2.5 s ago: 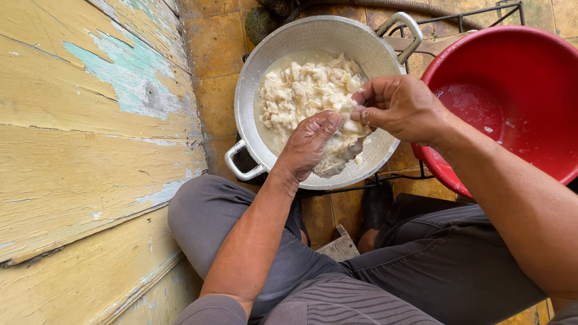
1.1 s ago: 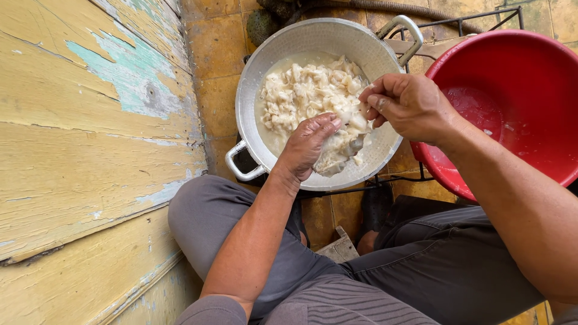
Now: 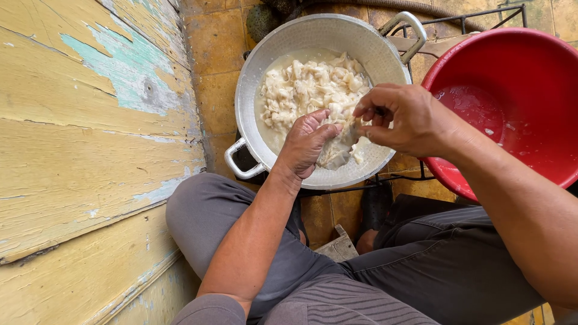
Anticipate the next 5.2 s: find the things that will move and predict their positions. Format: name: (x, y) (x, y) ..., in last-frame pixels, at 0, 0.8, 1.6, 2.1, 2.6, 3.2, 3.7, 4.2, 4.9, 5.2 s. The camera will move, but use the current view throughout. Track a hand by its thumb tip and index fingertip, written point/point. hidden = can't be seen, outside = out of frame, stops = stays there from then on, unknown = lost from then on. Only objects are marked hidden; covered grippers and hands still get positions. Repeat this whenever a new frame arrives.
chunk of white soursop pulp: (339, 144) (334, 140) (335, 140) (336, 135) (332, 137) (334, 133) (337, 140) (343, 149) (331, 136) (331, 133)
left hand: (336, 127)/(337, 118) (325, 124)/(326, 113) (339, 131)/(331, 112) (338, 130)/(332, 115) (343, 128)/(336, 112) (334, 121)/(331, 114) (343, 122)/(342, 121) (349, 146)/(355, 128) (319, 112)/(322, 103) (330, 122)/(326, 107)
right hand: (366, 128)/(363, 120) (360, 126)/(358, 120) (360, 111)/(358, 111) (364, 115)/(362, 109) (352, 122)/(354, 116) (352, 120)/(354, 115) (361, 112)/(363, 112) (348, 118)/(357, 118) (358, 117)/(353, 109) (347, 132)/(356, 129)

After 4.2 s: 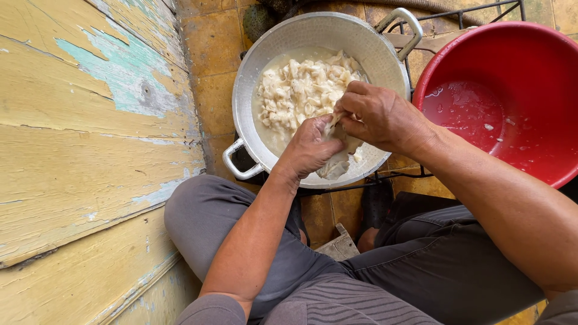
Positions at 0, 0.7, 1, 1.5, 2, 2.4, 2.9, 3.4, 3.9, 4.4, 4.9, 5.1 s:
chunk of white soursop pulp: (339, 149) (327, 137) (327, 133) (329, 130) (326, 120) (327, 121) (332, 124) (333, 125) (329, 123) (325, 122) (331, 125) (331, 126)
left hand: (344, 146)/(350, 128) (315, 113)/(318, 103) (326, 122)/(322, 108) (329, 129)/(326, 106) (331, 127)/(326, 97) (333, 124)/(320, 102) (343, 136)/(337, 117) (345, 129)/(337, 124) (343, 132)/(339, 121) (325, 123)/(322, 103) (327, 120)/(326, 108) (332, 120)/(332, 111)
right hand: (344, 119)/(352, 118) (354, 117)/(349, 109) (342, 132)/(351, 129) (343, 120)/(349, 112) (350, 119)/(353, 117) (347, 119)/(350, 117) (343, 121)/(346, 114) (356, 107)/(360, 106) (349, 121)/(347, 119) (364, 110)/(361, 101) (350, 119)/(346, 117) (344, 117)/(348, 107)

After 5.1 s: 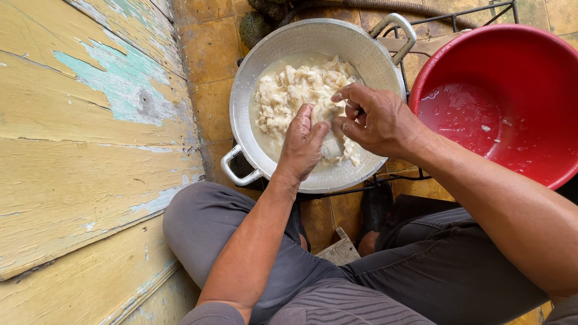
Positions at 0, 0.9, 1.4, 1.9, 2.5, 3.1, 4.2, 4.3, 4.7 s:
chunk of white soursop pulp: (329, 130) (324, 133) (324, 132) (324, 133) (325, 133) (318, 119) (319, 116) (315, 109) (311, 107)
left hand: (329, 123)/(329, 114) (327, 123)/(323, 117) (336, 128)/(328, 122) (332, 132)/(333, 128) (335, 131)/(328, 119) (325, 123)/(313, 105) (325, 121)/(310, 104) (319, 117)/(302, 101) (325, 123)/(302, 102)
right hand: (341, 120)/(345, 110) (343, 119)/(345, 121) (357, 98)/(357, 103) (339, 129)/(341, 120) (348, 120)/(348, 115) (357, 113)/(353, 106) (350, 107)/(348, 105) (352, 107)/(352, 103) (337, 121)/(340, 112)

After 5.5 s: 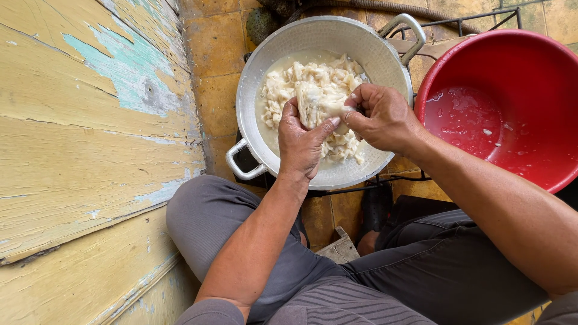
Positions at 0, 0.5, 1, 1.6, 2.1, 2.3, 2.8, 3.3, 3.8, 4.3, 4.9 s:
chunk of white soursop pulp: (320, 107) (317, 107) (314, 104) (310, 105) (310, 108) (313, 110) (309, 111) (305, 106) (306, 107) (322, 110) (321, 109)
left hand: (340, 124)/(311, 100) (336, 123)/(310, 104) (317, 110)/(302, 100) (325, 118)/(301, 102) (329, 118)/(301, 103) (332, 119)/(306, 104) (330, 120)/(305, 105) (322, 113)/(298, 99) (305, 104)/(295, 100) (327, 112)/(317, 105) (331, 121)/(322, 106)
right hand: (348, 116)/(348, 111) (348, 118)/(350, 115) (358, 107)/(360, 104) (347, 118)/(359, 112) (333, 127)/(339, 116) (338, 121)/(342, 113) (340, 121)/(344, 120) (352, 116)/(356, 112) (363, 111)/(366, 110) (346, 114)/(349, 106) (345, 112)/(346, 105)

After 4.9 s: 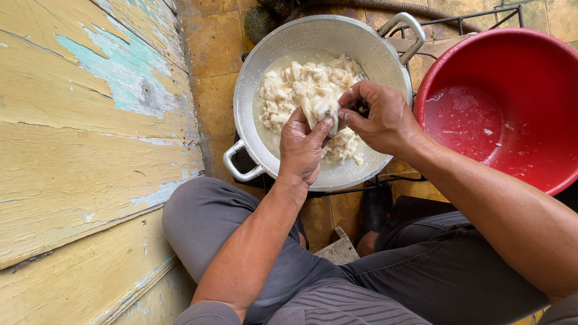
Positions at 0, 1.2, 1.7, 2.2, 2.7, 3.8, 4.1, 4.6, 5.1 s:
left hand: (329, 122)/(321, 107) (339, 130)/(321, 106) (323, 123)/(308, 101) (325, 119)/(317, 101) (327, 118)/(321, 102) (333, 120)/(327, 107) (326, 114)/(319, 101) (324, 116)/(314, 103) (330, 120)/(321, 108)
right hand: (343, 113)/(344, 105) (353, 121)/(350, 111) (366, 105)/(366, 99) (347, 119)/(352, 107) (354, 106)/(359, 104) (350, 112)/(353, 114) (364, 98)/(369, 106) (352, 104)/(358, 105) (340, 125)/(338, 120)

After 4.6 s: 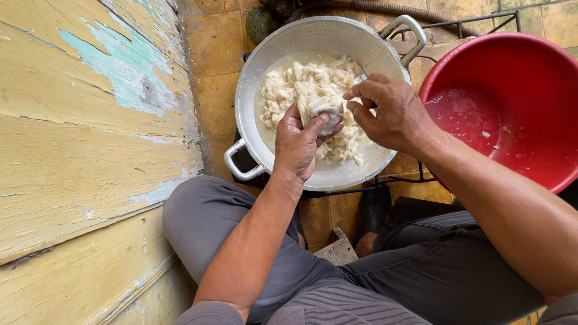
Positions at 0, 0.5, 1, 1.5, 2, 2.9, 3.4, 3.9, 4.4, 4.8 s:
left hand: (326, 116)/(317, 103) (331, 119)/(323, 108) (328, 123)/(315, 107) (323, 120)/(310, 107) (328, 118)/(309, 107) (319, 115)/(301, 105) (329, 118)/(309, 107) (320, 112)/(306, 100) (321, 110)/(302, 100) (335, 117)/(313, 105)
right hand: (354, 104)/(360, 105) (342, 124)/(340, 119) (352, 111)/(343, 115) (337, 126)/(339, 115) (343, 121)/(343, 111) (345, 118)/(345, 112) (343, 116)/(343, 110) (359, 108)/(357, 104) (353, 106)/(349, 106) (345, 118)/(344, 112)

